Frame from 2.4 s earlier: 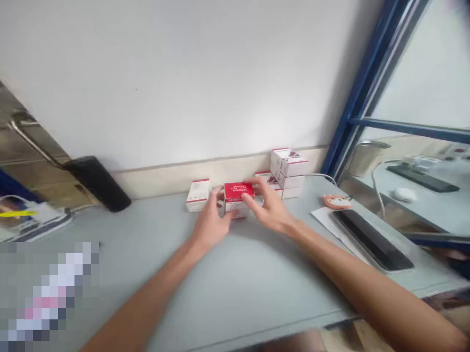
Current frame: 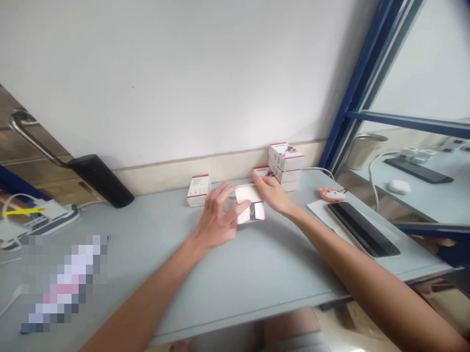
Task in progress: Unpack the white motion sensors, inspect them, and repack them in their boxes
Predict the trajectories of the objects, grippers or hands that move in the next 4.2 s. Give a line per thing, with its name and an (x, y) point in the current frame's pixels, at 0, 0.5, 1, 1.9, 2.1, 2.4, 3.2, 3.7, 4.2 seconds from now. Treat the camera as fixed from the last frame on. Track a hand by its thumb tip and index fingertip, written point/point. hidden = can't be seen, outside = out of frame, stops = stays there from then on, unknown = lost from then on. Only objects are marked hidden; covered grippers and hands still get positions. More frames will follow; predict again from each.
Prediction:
red and white sensor box: (249, 206) (234, 199) (234, 197) (236, 199) (236, 193) (229, 196) (224, 221) stops
white motion sensor: hidden hidden hidden hidden (255, 181) (267, 172) (241, 191) (237, 194) (212, 189)
clear plastic bag: hidden hidden hidden hidden (256, 180) (265, 174) (245, 187) (255, 181) (232, 181)
left hand: (232, 214)/(251, 203) (240, 206)/(234, 185) (239, 206)/(241, 189) (240, 207)/(247, 196) (241, 207)/(239, 189) (237, 204)/(236, 186) (237, 192)/(247, 194) (224, 186)/(242, 189) (206, 182)/(219, 177)
right hand: (251, 173)/(255, 192) (247, 186)/(239, 182) (253, 183)/(248, 182) (252, 180)/(251, 182) (261, 167)/(261, 171) (288, 155)/(284, 162) (260, 170)/(256, 178) (259, 165)/(259, 174) (237, 185)/(235, 176)

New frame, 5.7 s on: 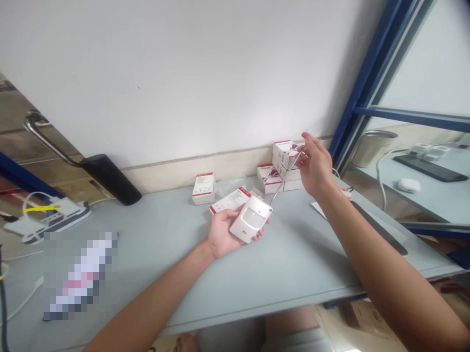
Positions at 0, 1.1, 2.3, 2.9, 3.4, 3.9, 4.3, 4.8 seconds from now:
white motion sensor: (250, 219) (200, 184) (237, 204) (232, 197) (232, 188) (228, 188) stops
clear plastic bag: (232, 187) (232, 187) (252, 170) (238, 170) (228, 173) (220, 173) (222, 172) (225, 178)
left hand: (242, 211)/(260, 204) (191, 183)/(204, 171) (233, 200)/(236, 192) (227, 195)/(231, 186) (222, 188)/(223, 177) (222, 189)/(222, 182) (228, 193)/(226, 193) unknown
right hand: (304, 134)/(303, 140) (249, 178)/(242, 169) (258, 173)/(258, 172) (245, 174)/(248, 178) (231, 191)/(237, 175) (230, 191)/(229, 178) (231, 195)/(229, 190) (232, 196)/(232, 189)

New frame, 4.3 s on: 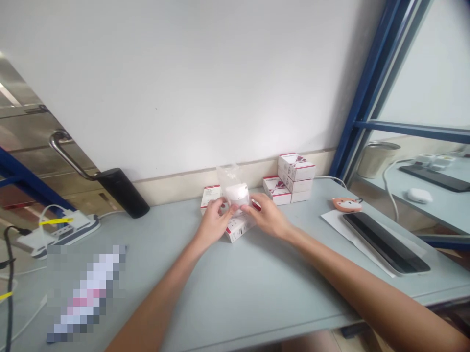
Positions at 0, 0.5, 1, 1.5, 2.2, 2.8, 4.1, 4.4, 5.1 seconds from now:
white motion sensor: (236, 196) (237, 198) (236, 199) (220, 191) (229, 197) (228, 198) (226, 200) (224, 203) (247, 204)
clear plastic bag: (232, 184) (235, 190) (235, 194) (224, 192) (229, 197) (226, 198) (225, 200) (224, 202) (247, 203)
right hand: (242, 206)/(239, 201) (242, 207)/(241, 201) (241, 213)/(244, 210) (247, 196)/(247, 195) (246, 197)/(252, 197) (248, 204)/(249, 208) (247, 213)/(234, 210) (234, 226)/(228, 204) (241, 215)/(244, 189)

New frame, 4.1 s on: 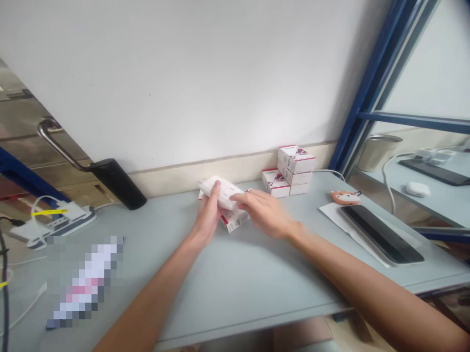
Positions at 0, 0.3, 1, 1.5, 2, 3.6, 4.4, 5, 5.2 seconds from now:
red and white sensor box: (236, 218) (236, 218) (236, 218) (239, 198) (235, 197) (241, 192) (254, 207) (253, 210) (251, 211)
white motion sensor: (223, 192) (221, 194) (244, 196) (267, 175) (256, 182) hidden hidden hidden hidden
clear plastic bag: (222, 192) (221, 193) (244, 195) (267, 175) (258, 182) hidden hidden hidden hidden
left hand: (219, 181)/(226, 183) (228, 186)/(223, 184) (241, 201)/(239, 182) (238, 211)/(239, 191) (233, 210)/(235, 192) (240, 207)/(235, 191) (250, 208)/(234, 181) (243, 204)/(235, 187) (240, 201)/(235, 192)
right hand: (244, 205)/(231, 201) (231, 217)/(225, 195) (238, 206)/(241, 181) (260, 188)/(263, 164) (254, 194)/(263, 180) (250, 189)/(248, 185) (255, 185)/(253, 167) (255, 184)/(256, 188) (252, 189)/(252, 189)

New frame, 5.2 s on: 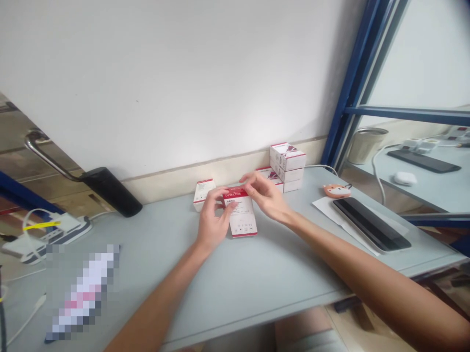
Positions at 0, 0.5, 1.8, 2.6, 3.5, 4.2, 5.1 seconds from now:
red and white sensor box: (240, 211) (230, 199) (218, 193) (212, 195) hidden (212, 190) (212, 190)
red and white sensor box: (203, 193) (204, 192) (202, 197) (196, 197) (192, 198) stops
red and white sensor box: (272, 179) (272, 179) (272, 179) (272, 179) (227, 197) (247, 199) (236, 207)
left hand: (234, 202)/(228, 193) (214, 201)/(212, 191) (206, 194)/(201, 190) (198, 199)/(199, 189) (225, 196)/(212, 184) (237, 217)/(246, 209) (239, 213)/(241, 201)
right hand: (243, 190)/(245, 189) (237, 218)/(232, 191) (219, 209)/(214, 200) (231, 208)/(216, 192) (244, 188)/(239, 189) (251, 177)/(250, 191) (252, 189)/(242, 194)

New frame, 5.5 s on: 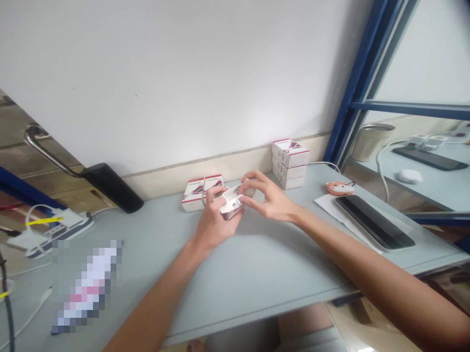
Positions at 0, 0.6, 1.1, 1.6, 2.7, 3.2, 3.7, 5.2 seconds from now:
red and white sensor box: (231, 203) (233, 201) (230, 201) (231, 198) (233, 197) (236, 204) (224, 183) (241, 176)
small white accessory pack: (236, 202) (251, 202) (252, 201) (252, 201) (252, 201) (252, 201) (252, 201) hidden
white motion sensor in plastic bag: hidden hidden hidden (230, 193) (232, 192) (241, 199) (275, 159) (242, 203)
left hand: (239, 208)/(231, 201) (240, 207)/(229, 198) (241, 205)/(231, 192) (239, 204)/(227, 189) (239, 205)/(229, 189) (242, 211)/(251, 207) (233, 190)/(246, 176) (242, 212)/(248, 207)
right hand: (242, 200)/(241, 198) (252, 194)/(253, 194) (242, 203)/(239, 199) (246, 195)/(242, 190) (263, 179)/(254, 177) (243, 191)/(243, 192) (299, 141)/(295, 143) (251, 174)/(256, 182)

